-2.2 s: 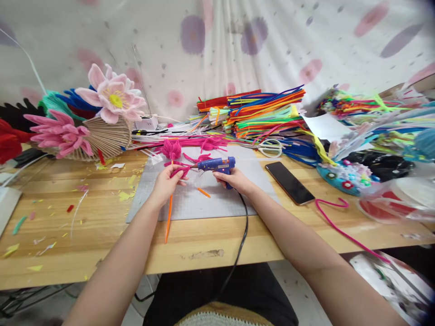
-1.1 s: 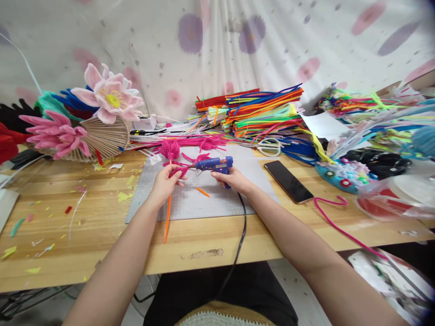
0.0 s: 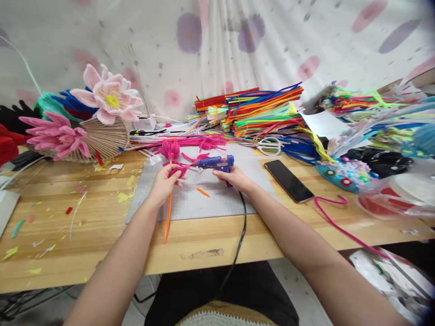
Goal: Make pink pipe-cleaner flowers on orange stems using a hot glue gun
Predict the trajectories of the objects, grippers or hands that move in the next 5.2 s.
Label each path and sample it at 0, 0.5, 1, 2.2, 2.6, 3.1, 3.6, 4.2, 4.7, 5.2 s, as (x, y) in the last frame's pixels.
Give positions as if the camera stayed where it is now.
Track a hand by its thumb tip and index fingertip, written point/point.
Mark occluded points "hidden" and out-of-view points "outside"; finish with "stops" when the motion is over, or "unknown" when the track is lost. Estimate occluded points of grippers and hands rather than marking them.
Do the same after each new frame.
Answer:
blue hot glue gun: (218, 162) (218, 163) (217, 163) (218, 163) (218, 163) (217, 164) (215, 165) (220, 161) (220, 161) (230, 155)
right hand: (212, 172)/(219, 176) (212, 172)/(219, 176) (211, 172)/(219, 176) (212, 173)/(217, 175) (212, 173)/(220, 176) (211, 173)/(219, 177) (209, 174)/(217, 177) (213, 170)/(221, 175) (213, 170)/(221, 174) (222, 164)/(228, 169)

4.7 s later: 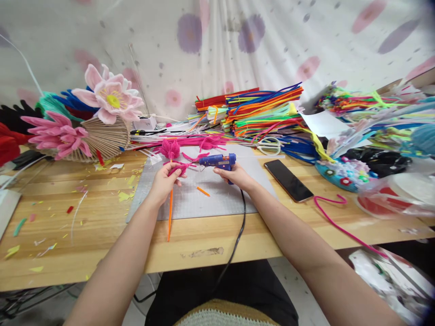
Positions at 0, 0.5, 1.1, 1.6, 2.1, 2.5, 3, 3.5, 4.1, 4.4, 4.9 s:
blue hot glue gun: (220, 160) (230, 155) (245, 152) stops
pink pipe-cleaner flower on orange stem: (171, 150) (171, 150) (171, 150) (171, 150) (170, 151) (182, 149) (195, 157) (188, 163) (186, 163) (186, 163) (183, 164)
pink pipe-cleaner petal: (175, 169) (175, 169) (154, 158) (134, 158) (138, 163) (155, 161) (168, 163) stops
left hand: (184, 169)/(182, 167) (184, 169)/(181, 167) (158, 159)/(155, 156) (134, 159)/(134, 156) (138, 160)/(136, 161) (147, 160)/(151, 158) (178, 168)/(175, 168) (177, 165)/(174, 164) (178, 164)/(173, 161) (179, 164)/(174, 161) (182, 166)/(176, 162)
right hand: (213, 169)/(221, 174) (222, 164)/(229, 168) (238, 157)/(245, 158) (235, 179)/(246, 181) (167, 155)/(170, 162) (187, 155)/(188, 159) (199, 161)/(198, 166) (191, 170)/(193, 171) (187, 172)/(189, 173) stops

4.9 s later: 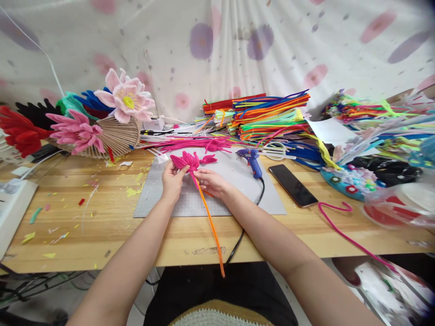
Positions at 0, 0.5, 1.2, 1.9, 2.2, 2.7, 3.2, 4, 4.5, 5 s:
left hand: (189, 165)/(184, 162) (192, 167)/(181, 159) (190, 165)/(180, 160) (190, 165)/(174, 164) (192, 165)/(180, 161) (193, 165)/(186, 162) (195, 163)/(196, 175) (187, 164)/(192, 167) (196, 169)/(198, 172) (193, 165)/(199, 172)
right hand: (193, 174)/(195, 176) (192, 176)/(195, 178) (191, 167)/(195, 179) (191, 170)/(195, 178) (191, 169)/(194, 178) (190, 167)/(195, 178) (192, 167)/(195, 177) (206, 156)/(213, 168) (198, 170)/(201, 151) (200, 168)/(204, 153)

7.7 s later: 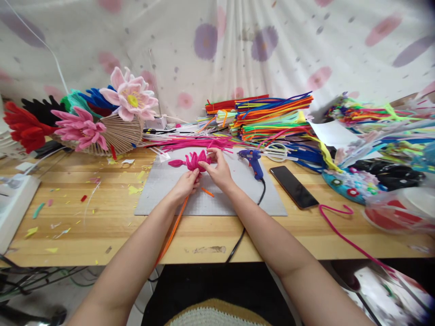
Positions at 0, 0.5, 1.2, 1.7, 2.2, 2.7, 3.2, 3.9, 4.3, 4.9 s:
pink pipe-cleaner flower on orange stem: (196, 164) (192, 160) (187, 155) (189, 154) (183, 152) (180, 154) (178, 155) (182, 154) (179, 155) (184, 157)
left hand: (201, 167)/(201, 178) (193, 163)/(200, 168) (191, 161)/(203, 164) (193, 161)/(203, 162) (189, 159)/(194, 158) (188, 161)/(191, 157) (187, 159)/(189, 157) (187, 158)/(195, 156) (185, 161)/(188, 158) (180, 164)/(187, 163)
right hand: (200, 162)/(206, 152) (203, 162)/(209, 163) (194, 167)/(192, 173) (194, 167)/(194, 173) (191, 172)/(192, 176) (192, 172)/(192, 179) (189, 172)/(188, 178) (190, 169)/(188, 175) (187, 173)/(188, 180) (207, 158)/(205, 159)

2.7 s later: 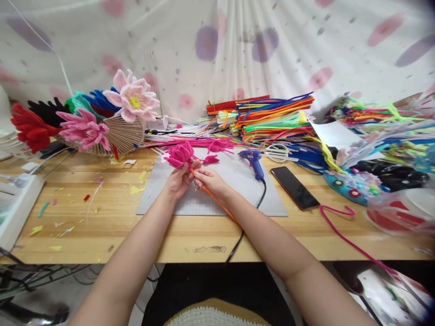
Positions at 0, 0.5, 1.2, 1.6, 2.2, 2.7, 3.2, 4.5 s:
pink pipe-cleaner flower on orange stem: (181, 155) (179, 156) (183, 155) (180, 155) (185, 158) (195, 163) (201, 167) (194, 162)
left hand: (189, 162)/(191, 158) (188, 159)/(190, 157) (188, 159)/(196, 156) (186, 161)/(189, 158) (181, 164)/(188, 163) (189, 169)/(196, 168) (195, 176)/(202, 176) (191, 169)/(197, 168)
right hand: (192, 173)/(193, 179) (189, 173)/(189, 178) (191, 169)/(189, 175) (188, 173)/(189, 181) (207, 159)/(205, 159) (208, 160)/(209, 162) (210, 161)/(213, 163) (210, 160)/(213, 159)

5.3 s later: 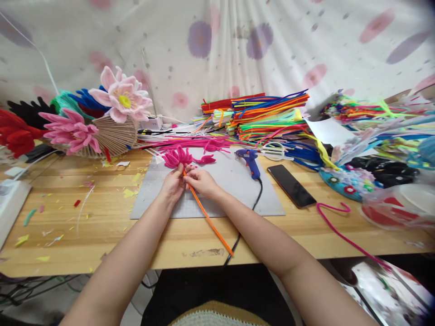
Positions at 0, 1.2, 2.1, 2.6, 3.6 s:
pink pipe-cleaner flower on orange stem: (179, 159) (181, 158) (179, 155) (166, 151) (167, 152)
pink pipe-cleaner petal: (170, 165) (170, 165) (170, 165) (170, 165) (188, 161)
left hand: (183, 165)/(187, 165) (182, 162)/(192, 163) (179, 162)/(184, 163) (166, 162)/(167, 159) (172, 164)/(172, 163)
right hand: (182, 178)/(186, 185) (182, 179)/(186, 183) (191, 173)/(195, 176) (214, 165)/(214, 163) (209, 162)/(210, 165)

